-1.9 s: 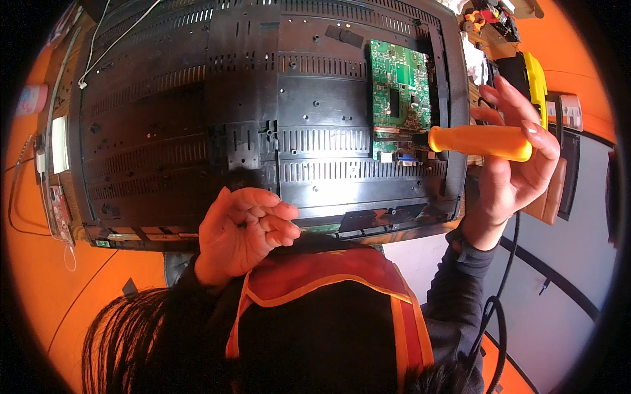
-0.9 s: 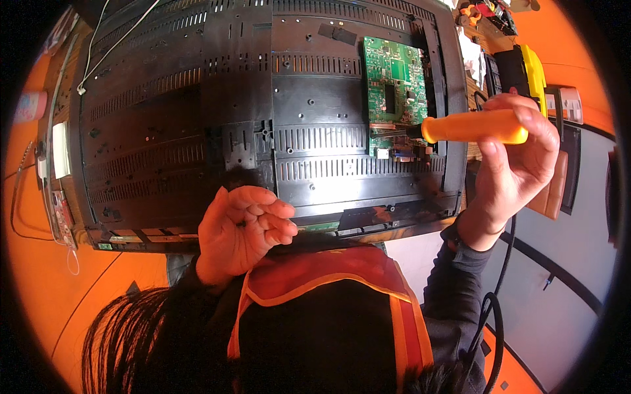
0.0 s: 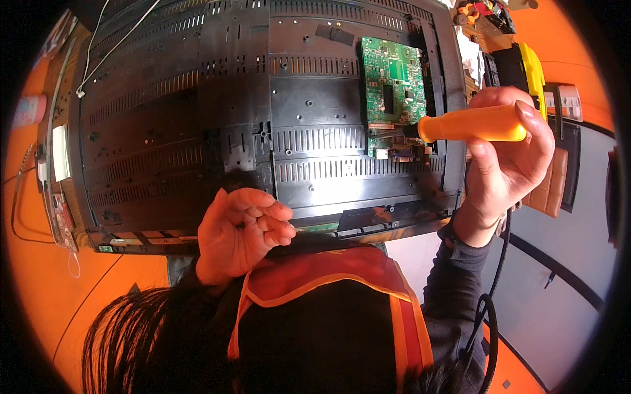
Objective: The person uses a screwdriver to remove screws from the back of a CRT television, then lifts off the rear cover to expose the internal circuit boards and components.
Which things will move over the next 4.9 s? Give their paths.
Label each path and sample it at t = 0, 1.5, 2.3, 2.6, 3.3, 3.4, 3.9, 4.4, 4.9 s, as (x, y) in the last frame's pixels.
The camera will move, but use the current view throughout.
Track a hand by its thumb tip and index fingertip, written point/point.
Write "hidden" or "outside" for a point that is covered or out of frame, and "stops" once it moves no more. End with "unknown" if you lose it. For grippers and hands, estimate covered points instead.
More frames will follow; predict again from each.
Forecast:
orange-handled screwdriver: (452, 126) (472, 131) (461, 129) (482, 137) (462, 130) (461, 130) (479, 154) (517, 199) (471, 208)
right hand: (473, 138)/(520, 89) (528, 135)/(547, 103) (505, 136)/(533, 105) (544, 150)/(562, 120) (504, 134)/(531, 103) (503, 135)/(530, 104) (544, 170)/(569, 139) (575, 237)/(588, 206) (533, 220)/(559, 182)

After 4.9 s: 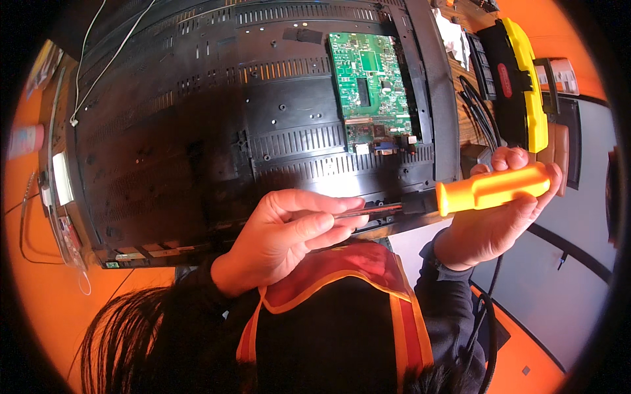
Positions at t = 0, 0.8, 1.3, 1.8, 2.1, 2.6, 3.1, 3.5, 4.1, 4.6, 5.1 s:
orange-handled screwdriver: (456, 197) (497, 178) (501, 197) (404, 174) (416, 172) (383, 206) (393, 210) hidden hidden hidden (413, 185)
green circuit board: (372, 91) (372, 91) (372, 91) (371, 90) (370, 89) (334, 122) (327, 123) (319, 121) (315, 128) (316, 129) (323, 118)
long black plastic strip: (415, 77) (415, 77) (415, 77) (415, 77) (415, 77) (399, 95) (394, 95) (396, 98) (379, 88) (379, 86) (389, 84)
left hand: (321, 217)/(350, 199) (196, 184)/(256, 180) unknown
right hand: (529, 203)/(556, 158) (526, 196)/(554, 186) (529, 238)/(558, 242) (387, 176)/(393, 144) (391, 167)/(381, 146) (364, 205)/(353, 200) (359, 208)/(359, 200) (380, 186)/(377, 176) (375, 166)/(369, 155) (374, 171)/(368, 163) (392, 170)/(398, 143)

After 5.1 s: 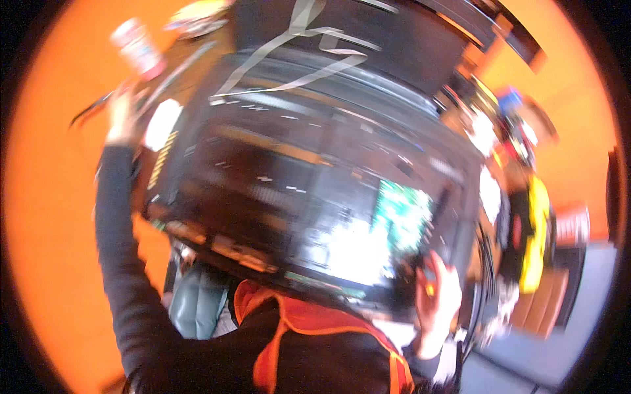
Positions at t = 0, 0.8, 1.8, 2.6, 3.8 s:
orange-handled screwdriver: (430, 286) (452, 266) (468, 273) (434, 279) (444, 256)
long black plastic strip: (440, 219) (456, 227) (469, 247) (472, 258) (472, 258)
left hand: (136, 86)/(137, 79) (272, 251)/(283, 225) (278, 254)/(287, 228) (278, 256)/(290, 231) (289, 271)/(302, 251)
right hand: (419, 274)/(432, 256) (445, 263)/(451, 257) (466, 275)/(468, 274) (386, 298)/(400, 286) (430, 292)/(437, 286)

